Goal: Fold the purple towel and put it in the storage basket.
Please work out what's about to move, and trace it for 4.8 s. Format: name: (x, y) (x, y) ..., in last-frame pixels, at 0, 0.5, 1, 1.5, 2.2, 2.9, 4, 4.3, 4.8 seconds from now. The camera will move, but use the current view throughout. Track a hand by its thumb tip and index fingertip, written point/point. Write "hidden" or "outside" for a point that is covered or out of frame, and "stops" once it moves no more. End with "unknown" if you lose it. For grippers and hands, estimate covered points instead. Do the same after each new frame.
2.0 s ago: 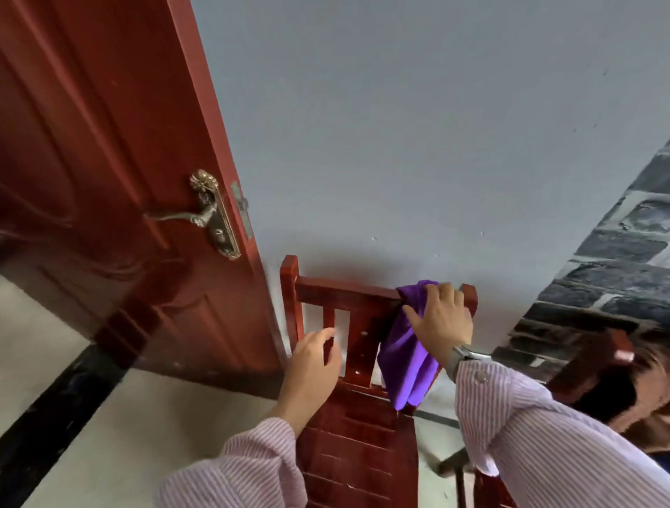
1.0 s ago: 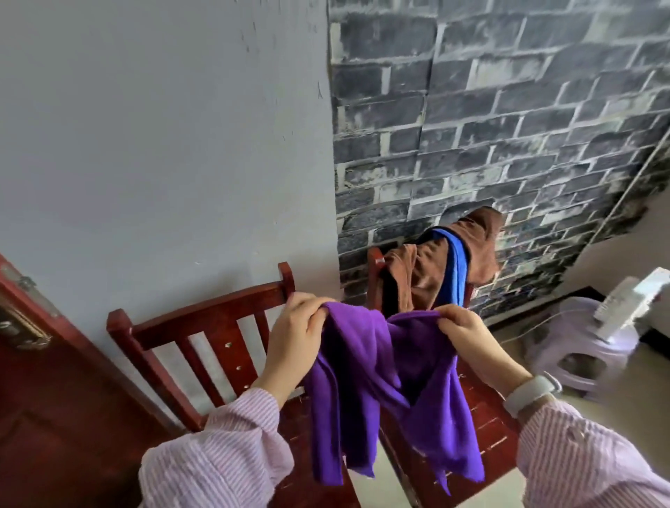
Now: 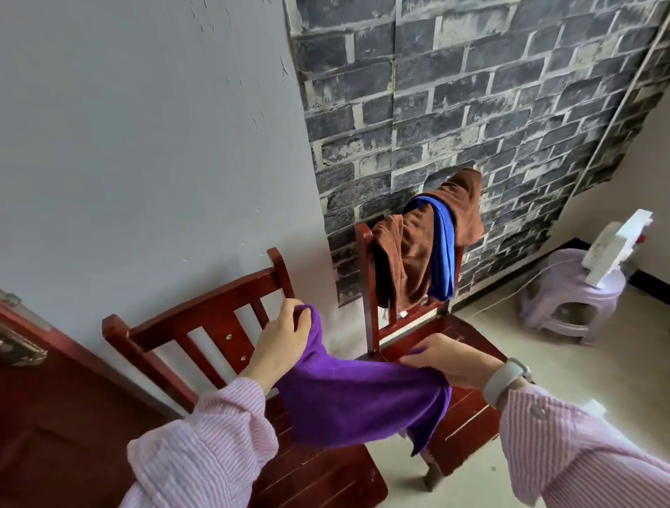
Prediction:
purple towel: (358, 396) (363, 404) (350, 393) (346, 390) (323, 385) (266, 371) (302, 475) stops
left hand: (307, 307)/(306, 305) (296, 351)/(279, 350) (297, 354)/(289, 348) (253, 350)/(254, 337) (227, 366)/(231, 358) (166, 391)/(170, 382) (246, 490)/(248, 487) (253, 439)/(251, 424) (250, 435)/(251, 432)
right hand: (398, 361)/(402, 368) (418, 355)/(410, 354) (427, 350)/(425, 353) (445, 329)/(446, 332) (419, 341)/(413, 336) (348, 342)/(345, 339) (352, 459)/(352, 463) (338, 410)/(335, 404) (335, 407)/(336, 399)

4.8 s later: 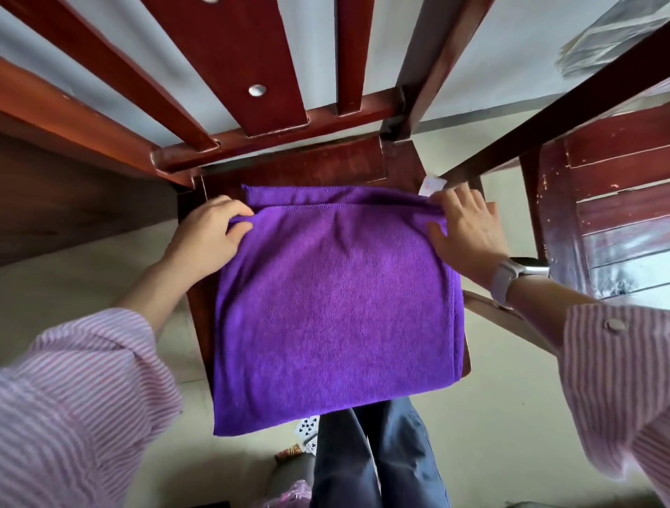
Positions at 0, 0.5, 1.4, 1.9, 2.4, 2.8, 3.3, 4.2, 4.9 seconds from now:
purple towel: (338, 306) (347, 312) (346, 323) (326, 389) hidden hidden hidden (228, 297) (327, 323)
left hand: (246, 219)/(249, 212) (267, 209)/(269, 209) (218, 234)/(217, 222) (29, 324)/(29, 290) unknown
right hand: (430, 221)/(433, 202) (466, 223)/(457, 224) (500, 232)/(492, 228) (651, 275)/(637, 261) unknown

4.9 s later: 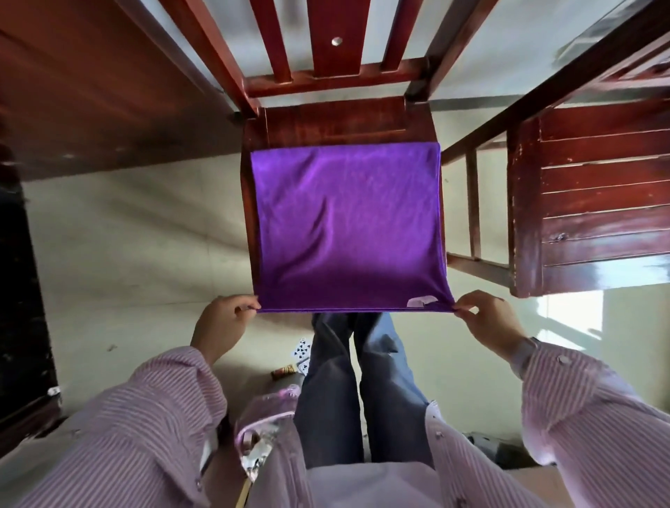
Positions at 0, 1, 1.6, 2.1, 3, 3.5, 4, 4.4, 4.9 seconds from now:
purple towel: (349, 228) (347, 196) (346, 197) (346, 195) (345, 195) (345, 195) (342, 196) (344, 194) (326, 189)
left hand: (250, 309)/(258, 307) (246, 149)/(250, 146) (252, 148)/(249, 141) (254, 197)/(253, 206) (317, 194)/(307, 163) (302, 201)/(286, 173) (333, 219)/(327, 193) (333, 218)/(327, 192) (342, 174)/(343, 177)
right hand: (458, 310)/(453, 307) (441, 139)/(443, 137) (436, 144)/(439, 139) (436, 193)/(441, 192) (356, 176)/(357, 148) (409, 196)/(423, 170) (433, 185)/(436, 189) (430, 180)/(435, 183) (382, 183)/(367, 171)

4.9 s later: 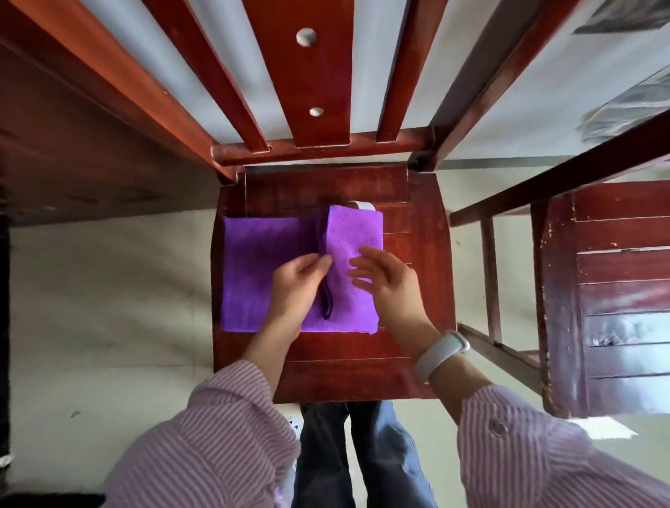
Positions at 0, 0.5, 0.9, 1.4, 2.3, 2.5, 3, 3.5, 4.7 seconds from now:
purple towel: (309, 270) (290, 275) (280, 281) (267, 276) (275, 271) (275, 271) (281, 275) (313, 291) outside
left hand: (327, 256)/(329, 258) (269, 271)/(272, 262) (243, 279)/(249, 260) (231, 297)/(223, 293) (250, 276)/(243, 243) (248, 274)/(238, 238) (246, 236)/(251, 216) (255, 291)/(239, 276) outside/(628, 383)
right hand: (376, 271)/(358, 254) (348, 246)/(337, 218) (245, 231)/(241, 214) (232, 214)/(226, 205) (282, 283)/(275, 248) (281, 283)/(275, 247) (297, 353)/(284, 325) (372, 288)/(380, 290) outside

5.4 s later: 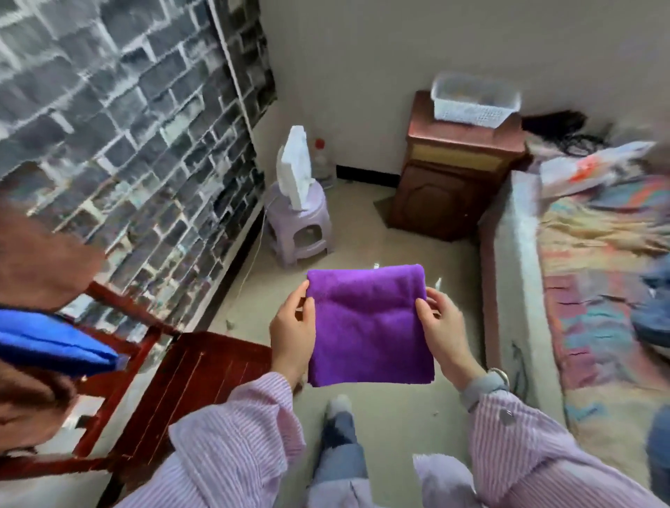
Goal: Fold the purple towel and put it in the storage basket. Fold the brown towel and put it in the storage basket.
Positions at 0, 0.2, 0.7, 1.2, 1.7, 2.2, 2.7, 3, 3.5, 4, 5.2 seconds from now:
purple towel: (370, 325) (402, 252) (450, 133) (478, 75) (462, 90) (459, 95) stops
brown towel: (42, 262) (42, 262) (42, 262) (42, 262) (42, 262) (42, 262) (42, 262) (42, 262) (42, 262) (42, 262) outside
left hand: (310, 297)/(309, 279) (353, 226)/(352, 215) (416, 112)/(417, 110) (452, 63)/(452, 60) (444, 79)/(442, 76) (453, 97)/(450, 93) (455, 93)/(453, 84) (439, 48)/(435, 49) (305, 72)/(291, 71) (124, 303)/(96, 307) outside
right hand: (417, 298)/(413, 287) (444, 234)/(442, 228) (486, 122)/(487, 122) (504, 69)/(504, 71) (484, 87)/(482, 88) (465, 101)/(466, 98) (469, 93)/(468, 91) (462, 50)/(455, 54) (337, 68)/(329, 76) (180, 236)/(169, 252) outside

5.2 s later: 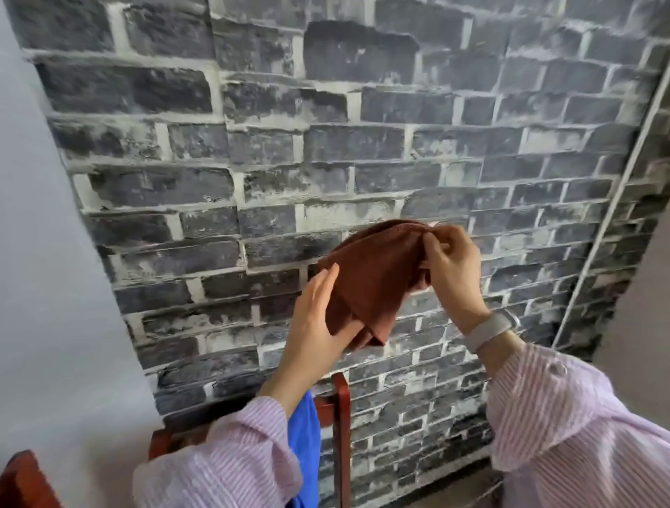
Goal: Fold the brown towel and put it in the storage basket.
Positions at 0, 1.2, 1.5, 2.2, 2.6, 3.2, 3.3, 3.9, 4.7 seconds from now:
brown towel: (375, 278) (598, 497) (566, 480) (500, 438) (445, 499) (448, 455) (443, 457) outside outside
left hand: (359, 319)/(337, 265) (625, 376)/(634, 394) (557, 328)/(554, 341) (528, 354)/(542, 344) (459, 357)/(478, 366) (436, 361)/(455, 366) (425, 364)/(447, 367) (275, 466)/(285, 455) outside
right hand: (427, 232)/(424, 232) outside outside (576, 501)/(570, 474) outside outside outside outside outside

